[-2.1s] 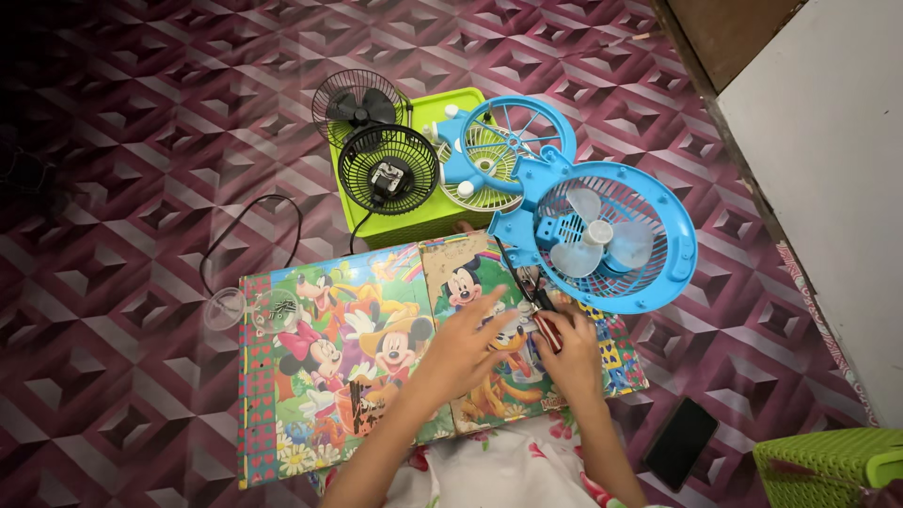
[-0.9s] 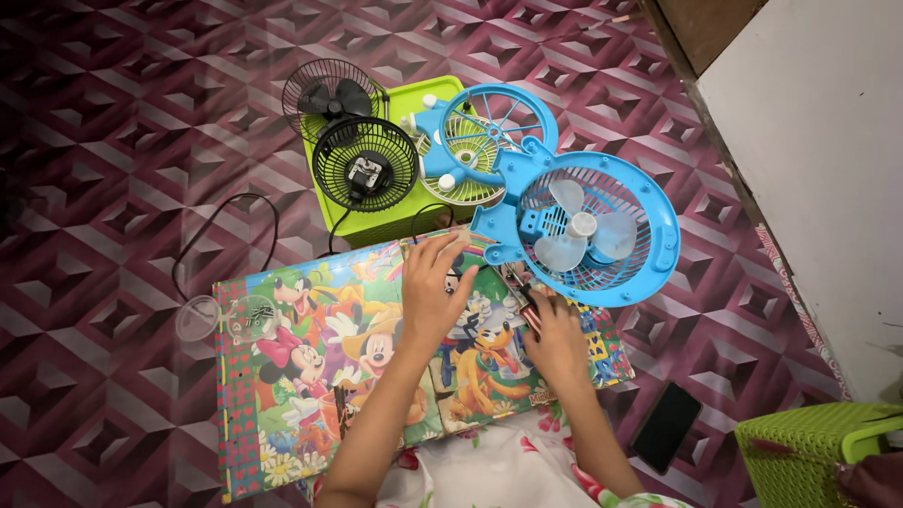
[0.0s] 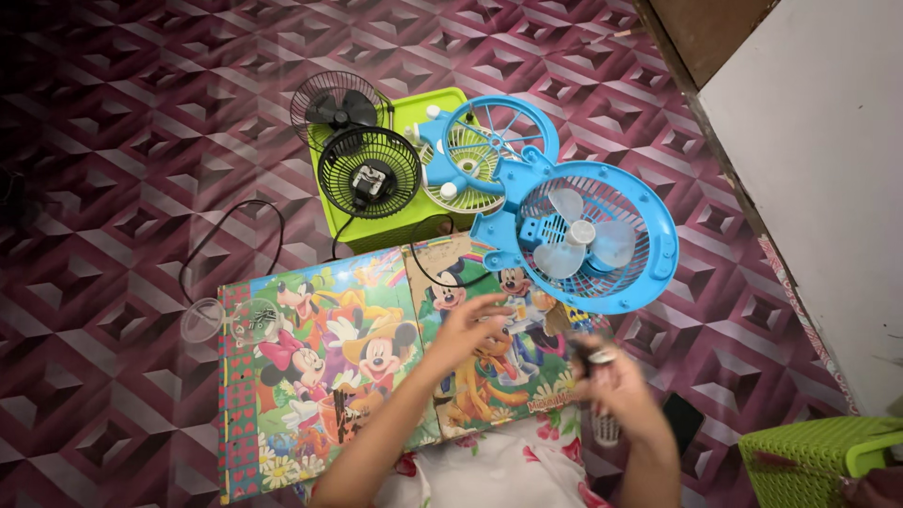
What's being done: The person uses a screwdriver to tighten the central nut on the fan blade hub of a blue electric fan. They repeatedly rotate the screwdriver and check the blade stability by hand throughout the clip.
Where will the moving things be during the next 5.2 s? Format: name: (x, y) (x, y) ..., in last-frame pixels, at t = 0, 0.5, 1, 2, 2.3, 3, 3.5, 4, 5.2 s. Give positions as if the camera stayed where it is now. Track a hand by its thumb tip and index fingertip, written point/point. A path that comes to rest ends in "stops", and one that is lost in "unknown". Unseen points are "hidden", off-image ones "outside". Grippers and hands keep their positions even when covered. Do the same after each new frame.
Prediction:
blue fan housing with clear blades: (581, 233) (583, 228) (548, 259) (376, 244) (406, 297) (406, 306) (404, 310) (403, 320) (417, 319)
stars-and-stripes screwdriver: (602, 388) (651, 353) (692, 363) (605, 341) (581, 310) (529, 259) (540, 260) (594, 285) (548, 307)
small black screwdriver: (583, 357) (654, 318) (707, 323) (600, 307) (568, 292) (515, 260) (521, 266) stops
left hand: (499, 317)/(500, 292) (560, 287)/(520, 256) (497, 324)/(490, 282) (324, 319)/(310, 266) (349, 359)/(343, 309) (348, 368)/(344, 319) (347, 377)/(330, 330) (325, 360)/(321, 329) (361, 376)/(346, 343)
right hand: (579, 384)/(578, 338) (635, 335)/(641, 305) (682, 340)/(694, 313) (588, 327)/(593, 301) (562, 315)/(575, 281) (530, 288)/(534, 249) (545, 291)/(549, 253) (585, 292)/(593, 259) (552, 334)/(550, 282)

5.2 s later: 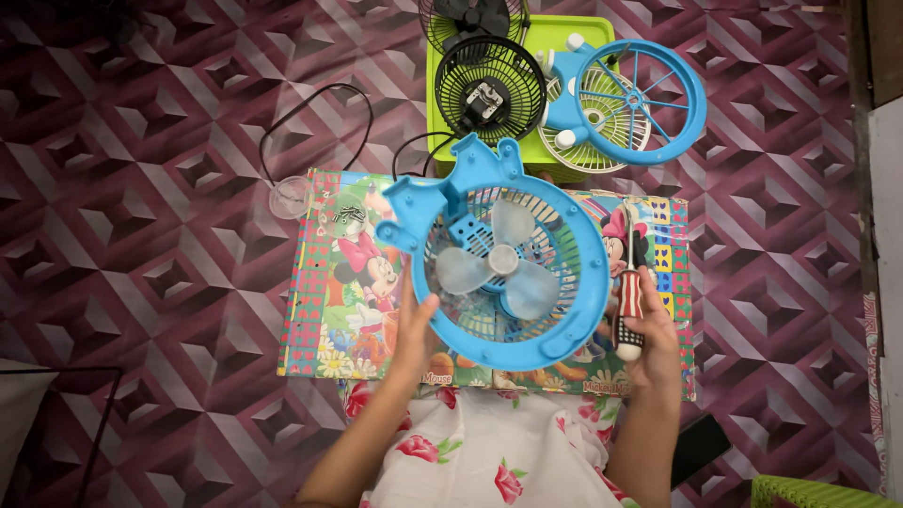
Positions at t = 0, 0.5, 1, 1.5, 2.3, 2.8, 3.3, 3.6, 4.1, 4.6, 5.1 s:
blue fan housing with clear blades: (502, 261) (511, 279) (514, 284) (513, 287) (519, 280) (517, 276) (511, 283) stops
stars-and-stripes screwdriver: (629, 292) (662, 285) (642, 288) (636, 284) (645, 287) (647, 283) (713, 307) (691, 343) (560, 309) (539, 307) (533, 297)
left hand: (433, 298)/(416, 255) (443, 333)/(374, 300) (502, 311)/(515, 252) (567, 296)/(616, 277) (490, 285)/(498, 235) (463, 312)/(463, 274) (474, 317)/(470, 261) (470, 322)/(469, 272) stops
right hand: (626, 322)/(639, 267) (656, 312)/(676, 280) (640, 312)/(658, 289) (633, 312)/(653, 290) (644, 308)/(660, 290) (651, 307)/(665, 290) (748, 340)/(758, 327) (736, 361)/(801, 340) (547, 324)/(587, 277) (526, 320)/(557, 281) (512, 308)/(540, 269)

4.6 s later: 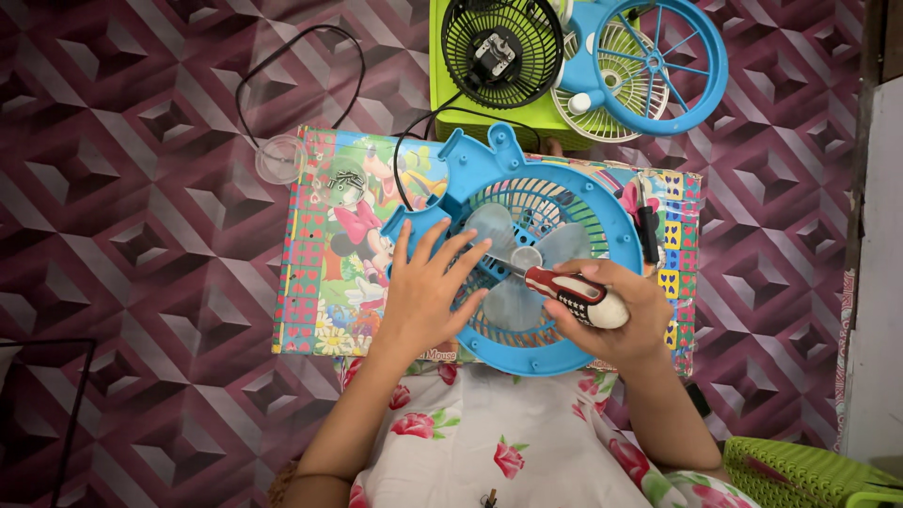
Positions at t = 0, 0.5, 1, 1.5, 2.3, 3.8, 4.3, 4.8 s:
stars-and-stripes screwdriver: (564, 289) (559, 279) (548, 270) (534, 279) (534, 277) (520, 265) (519, 276) (518, 280)
left hand: (483, 292)/(487, 242) (484, 292)/(488, 242) (484, 290)/(488, 240) (485, 289)/(489, 241) (484, 282)/(492, 233) (510, 282)/(521, 213) (504, 281)/(521, 222) (507, 289)/(533, 224)
right hand: (546, 301)/(590, 264) (532, 288)/(571, 250) (530, 292)/(537, 244) (526, 304)/(526, 267) (514, 300)/(549, 260) (516, 298)/(514, 244) (562, 318)/(516, 297) (591, 339)/(531, 301)

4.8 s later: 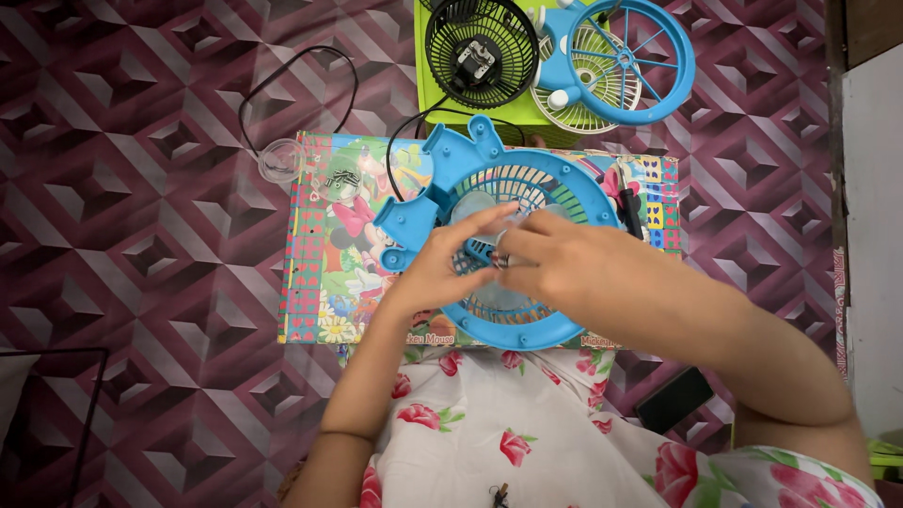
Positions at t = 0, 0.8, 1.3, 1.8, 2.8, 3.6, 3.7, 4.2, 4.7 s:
stars-and-stripes screwdriver: (501, 257) (495, 248) (496, 243) (492, 243) (504, 238) (516, 241) (512, 249) (509, 238) (508, 236)
left hand: (496, 275)/(514, 209) (498, 269)/(512, 209) (497, 266)/(501, 214) (508, 264)/(507, 224) (507, 262)/(509, 220) (510, 260)/(515, 221) (509, 268)/(516, 223) (506, 257)/(518, 218) (506, 255)/(515, 219)
right hand: (574, 307)/(515, 275) (501, 301)/(500, 260) (516, 278)/(493, 239) (503, 272)/(491, 227) (523, 265)/(498, 216) (515, 273)/(507, 226) (523, 270)/(513, 238) (515, 266)/(503, 219) (515, 262)/(506, 222)

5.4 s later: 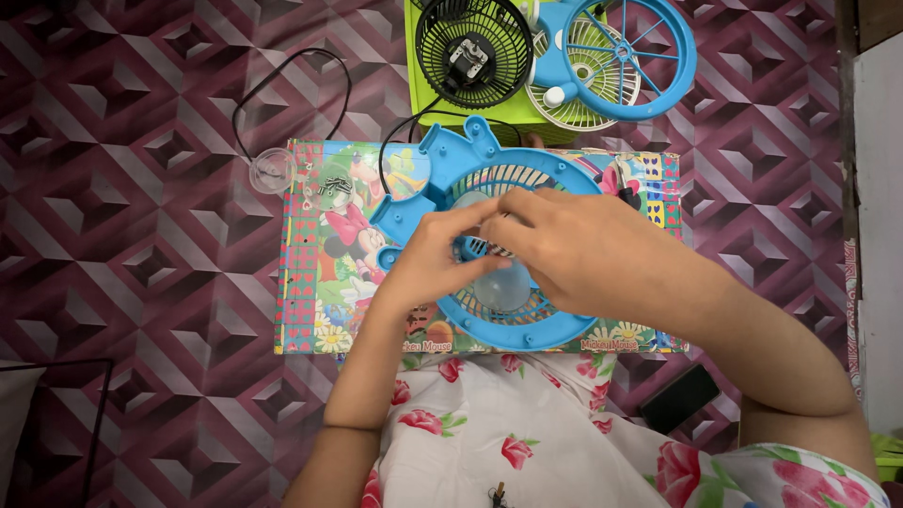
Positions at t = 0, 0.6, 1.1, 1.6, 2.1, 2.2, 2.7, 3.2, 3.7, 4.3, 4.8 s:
stars-and-stripes screwdriver: (498, 244) (494, 243) (488, 235) (497, 256) (498, 248) (498, 248) (501, 241) (490, 239) (489, 254) (530, 240) (648, 255)
left hand: (505, 264)/(508, 203) (501, 261)/(507, 215) (498, 259)/(503, 213) (504, 270)/(503, 236) (503, 271)/(507, 238) (507, 269)/(509, 236) (499, 263)/(503, 230) (498, 262)/(498, 194) (493, 267)/(502, 201) (494, 273)/(483, 198) (340, 267)/(307, 236)
right hand: (526, 264)/(492, 231) (513, 271)/(484, 233) (531, 272)/(493, 255) (520, 285)/(487, 243) (498, 285)/(481, 225) (499, 277)/(495, 233) (502, 270)/(500, 226) (496, 270)/(489, 229) (500, 278)/(489, 242) (537, 263)/(524, 218) (721, 248)/(703, 235)

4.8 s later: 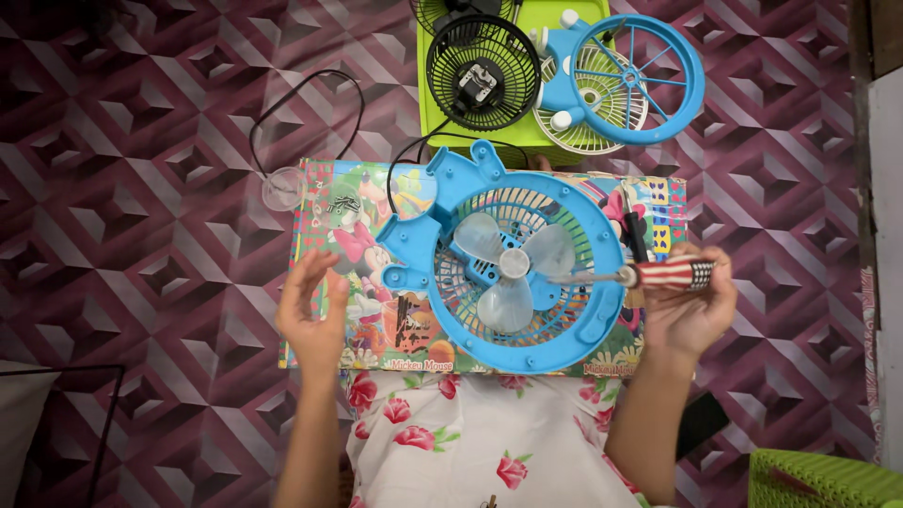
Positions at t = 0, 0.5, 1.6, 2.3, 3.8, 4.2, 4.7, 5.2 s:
stars-and-stripes screwdriver: (652, 275) (670, 297) (565, 310) (689, 284) (572, 300) (534, 276) (517, 278) (503, 292)
left hand: (344, 280)/(314, 248) (467, 286)/(488, 219) (484, 295)/(474, 222) (484, 293)/(468, 233) (475, 282)/(474, 235) (468, 275)/(480, 224) stops
right hand: (725, 271)/(707, 256) (739, 289)/(728, 284) (571, 318)/(593, 314) (728, 286)/(775, 297) (578, 318)/(612, 301) (531, 283)/(545, 271) (512, 282)/(520, 271) (497, 299)/(481, 280)

